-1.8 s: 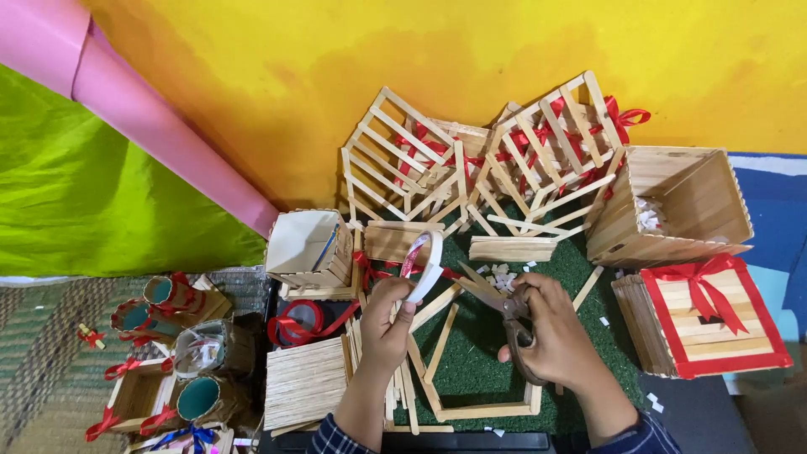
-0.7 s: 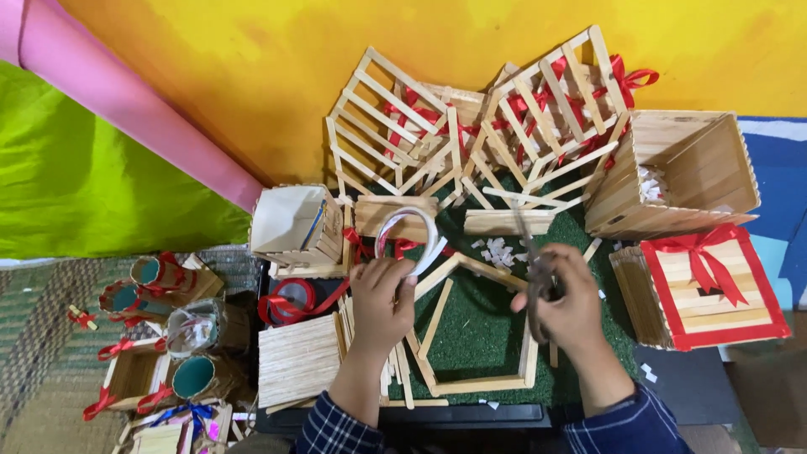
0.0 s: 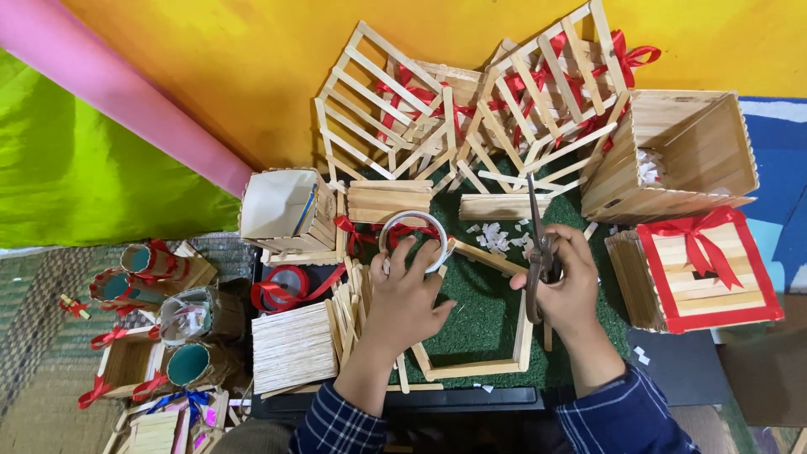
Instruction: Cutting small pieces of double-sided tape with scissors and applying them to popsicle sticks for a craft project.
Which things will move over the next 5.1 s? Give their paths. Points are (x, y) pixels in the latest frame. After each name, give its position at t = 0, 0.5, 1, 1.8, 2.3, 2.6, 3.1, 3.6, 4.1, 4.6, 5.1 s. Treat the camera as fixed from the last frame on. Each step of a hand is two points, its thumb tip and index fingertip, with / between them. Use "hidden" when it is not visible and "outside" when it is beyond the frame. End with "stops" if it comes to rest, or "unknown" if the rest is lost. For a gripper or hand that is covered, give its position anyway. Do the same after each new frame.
white double-sided tape roll: (414, 243) (409, 240) (409, 240) (409, 240) (409, 240) (409, 240) (409, 240) (409, 241) (403, 229) stops
large metal scissors: (537, 255) (527, 261) (493, 276) (481, 278) (478, 284) (474, 290) (497, 283) (505, 269) (495, 268) (486, 271) (487, 273)
wooden popsicle stick: (426, 289) (424, 274) (412, 278) (409, 263) (406, 270) (402, 271) (369, 252) (363, 251) stops
left hand: (447, 302)/(432, 291) (426, 290)/(415, 294) (420, 274)/(407, 233) (421, 273)/(422, 245) (416, 268)/(419, 256) (415, 270)/(416, 266) (369, 252)/(373, 241) (420, 268)/(416, 264) (399, 257)/(399, 251) stops
right hand: (503, 277)/(531, 258) (496, 291)/(523, 265) (476, 303)/(504, 281) (488, 301)/(501, 277) (486, 305)/(497, 282) (486, 309)/(494, 285) (486, 296)/(507, 278) (487, 284)/(517, 273) (481, 323)/(503, 285) (475, 329)/(501, 286) (477, 315)/(504, 288)

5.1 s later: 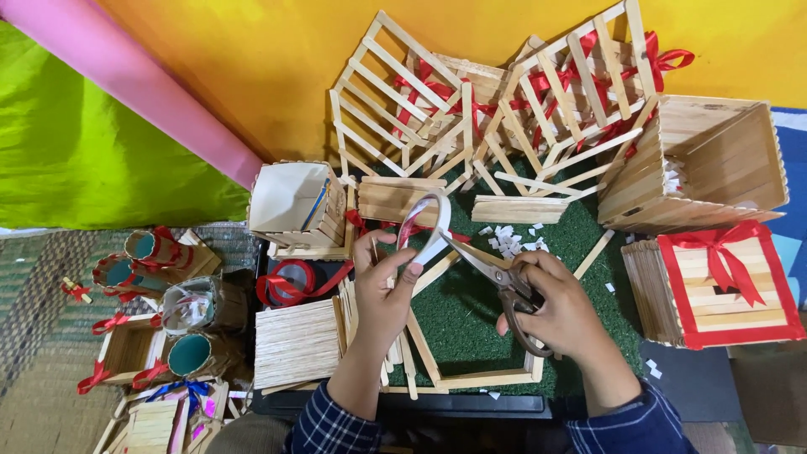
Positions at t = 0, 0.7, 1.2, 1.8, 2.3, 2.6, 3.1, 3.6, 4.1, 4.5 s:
white double-sided tape roll: (424, 228) (427, 257) stops
large metal scissors: (502, 279) (524, 271) (494, 295) (500, 299) (508, 295) (498, 284) (487, 285) stops
wooden popsicle stick: (375, 251) (401, 270) (380, 267) (426, 264) (453, 270) (380, 251) (373, 251) stops
left hand: (417, 259)/(420, 255) (418, 262)/(430, 240) (372, 263)/(319, 240) (450, 283)/(455, 280) (467, 297)/(434, 237) (403, 253)/(413, 248) (400, 254)/(405, 247) (398, 255)/(403, 249) (411, 264)/(407, 255) (418, 267)/(406, 258)
right hand: (490, 322)/(520, 295) (497, 301)/(532, 278) (488, 307)/(505, 296) (486, 309)/(505, 302) (494, 305)/(505, 299) (502, 302)/(515, 285) (493, 306)/(503, 276) (496, 309)/(500, 281) stops

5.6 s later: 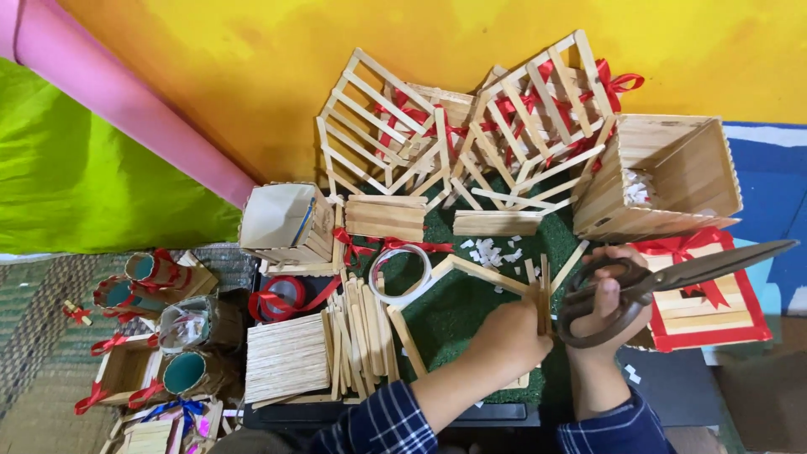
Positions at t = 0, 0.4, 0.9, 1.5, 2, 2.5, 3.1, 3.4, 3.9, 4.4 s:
white double-sided tape roll: (400, 274) (404, 274) (398, 275) (403, 234) (406, 242) (407, 245) (400, 245) (399, 259) (413, 264) (413, 264)
large metal scissors: (649, 282) (604, 295) (537, 293) (486, 291) (479, 288) (477, 294) (476, 291) (511, 272) stops
left hand: (546, 341)/(544, 283) (435, 305)/(417, 279) (402, 297)/(402, 294) (401, 269)/(406, 262) (406, 278)/(411, 269) (408, 277)/(413, 274) (404, 271)/(408, 267) (416, 278)/(413, 276) (374, 294)/(375, 291) (385, 346)/(374, 336)
right hand: (612, 278)/(599, 273) (568, 290)/(580, 268) (513, 297)/(525, 282) (474, 340)/(492, 296) (468, 342)/(491, 280) (466, 339)/(495, 303) (470, 329)/(497, 303) (483, 304)/(521, 284) (480, 296)/(519, 281) (483, 301)/(511, 268)

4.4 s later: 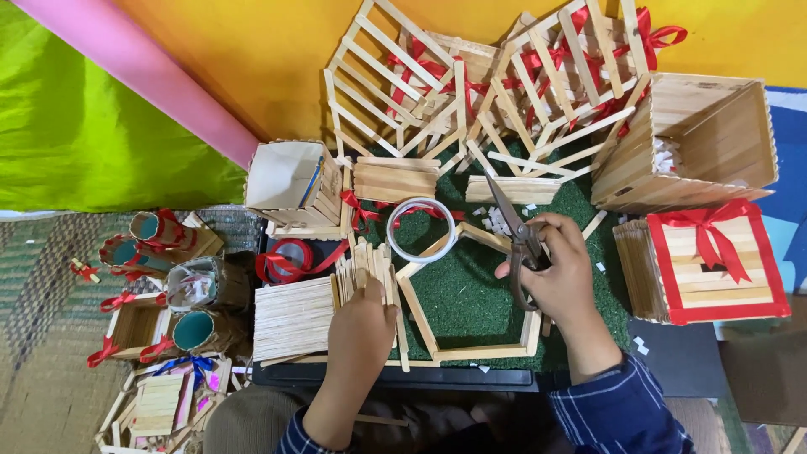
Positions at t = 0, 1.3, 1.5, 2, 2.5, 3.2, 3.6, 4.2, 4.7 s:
large metal scissors: (521, 235) (516, 238) (515, 239) (505, 226) (524, 224) (505, 239) (507, 243) (495, 261) (487, 273)
wooden popsicle stick: hidden (430, 209) (421, 229) (424, 219) (424, 232) (433, 236) (436, 228) (417, 242) (402, 244)
left hand: (392, 309)/(382, 299) (432, 216)/(418, 173) (423, 236)/(422, 188) (424, 232)/(433, 189) (425, 219)/(430, 195) (436, 235)/(441, 207) (435, 234)/(442, 210) (436, 239)/(435, 237) (402, 227)/(400, 227)
right hand: (494, 267)/(525, 235) (490, 264)/(528, 248) (488, 265)/(527, 249) (497, 248)/(528, 239) (526, 238)/(540, 231) (516, 256)/(529, 242) (514, 261)/(528, 243) (504, 274)/(519, 257) (496, 284)/(513, 261)

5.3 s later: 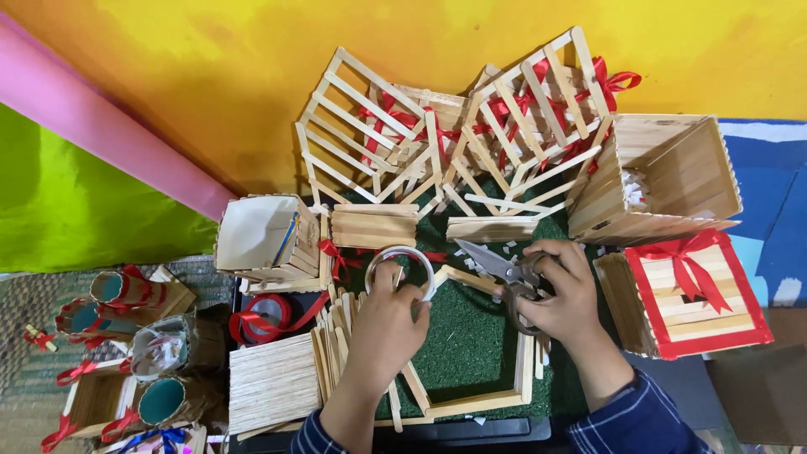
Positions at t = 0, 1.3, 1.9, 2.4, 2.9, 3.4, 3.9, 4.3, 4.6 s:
white double-sided tape roll: (400, 276) (407, 246) (407, 249) (403, 248) (405, 248) (403, 246) (397, 247) (411, 261) (412, 260)
large metal scissors: (512, 275) (482, 285) (475, 293) (479, 289) (478, 289) (480, 289) (503, 276) (503, 273) (504, 289)
wooden popsicle stick: (396, 277) hidden hidden hidden hidden hidden hidden (392, 262) (426, 288)
left hand: (426, 304)/(420, 300) (408, 277)/(407, 261) (403, 273)/(402, 254) (404, 273)/(400, 255) (408, 275)/(403, 257) (407, 276)/(403, 258) (405, 274)/(401, 255) (411, 292)/(414, 250) (420, 285)/(383, 234)
right hand: (495, 293)/(522, 270) (474, 339)/(501, 285) (477, 340)/(496, 294) (473, 348)/(496, 293) (478, 346)/(501, 301) (482, 336)/(502, 298) (500, 302)/(515, 284) (498, 291)/(516, 280) (487, 308)/(503, 299)

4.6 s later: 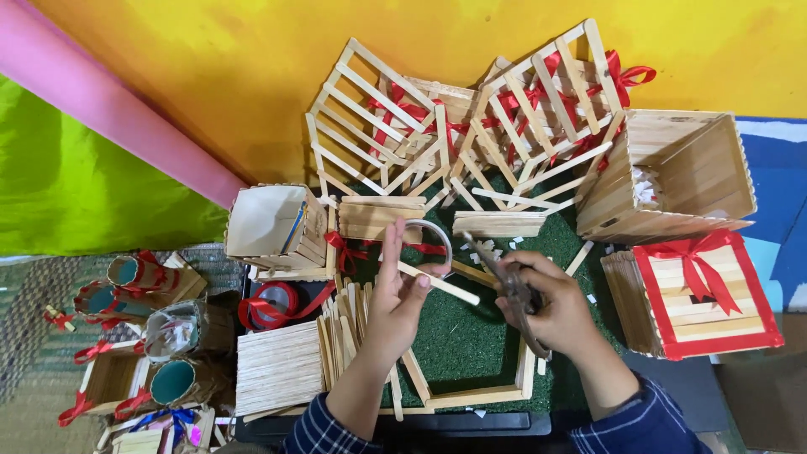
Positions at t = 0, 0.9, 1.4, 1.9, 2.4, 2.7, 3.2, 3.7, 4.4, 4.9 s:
white double-sided tape roll: (416, 253) (416, 253) (416, 253) (416, 253) (416, 253) (416, 253) (416, 253) (420, 255) (407, 228) (404, 229)
large metal scissors: (509, 284) (484, 290) (485, 284) (484, 286) (482, 288) (497, 272) (587, 277) (573, 266) (513, 265) (501, 270)
wooden popsicle stick: (431, 280) (387, 263) (368, 257) (369, 260) (365, 258) (355, 249) (546, 306) (576, 341) hidden hidden
left hand: (425, 277)/(390, 226) (427, 267)/(436, 259) (392, 257)/(398, 251) (406, 262)/(402, 253) (409, 267)/(389, 257) (398, 263)/(374, 250) (552, 356)/(528, 279) (440, 299)/(429, 274) (411, 261)/(414, 251) (403, 260)/(409, 250)
right hand: (492, 302)/(508, 294) (489, 306)/(502, 290) (497, 306)/(509, 282) (497, 310)/(506, 286) (497, 311)/(505, 285) (507, 292)/(521, 277) (568, 261)/(580, 257) (557, 254)/(571, 263) (497, 296)/(529, 277) (486, 315)/(518, 278)

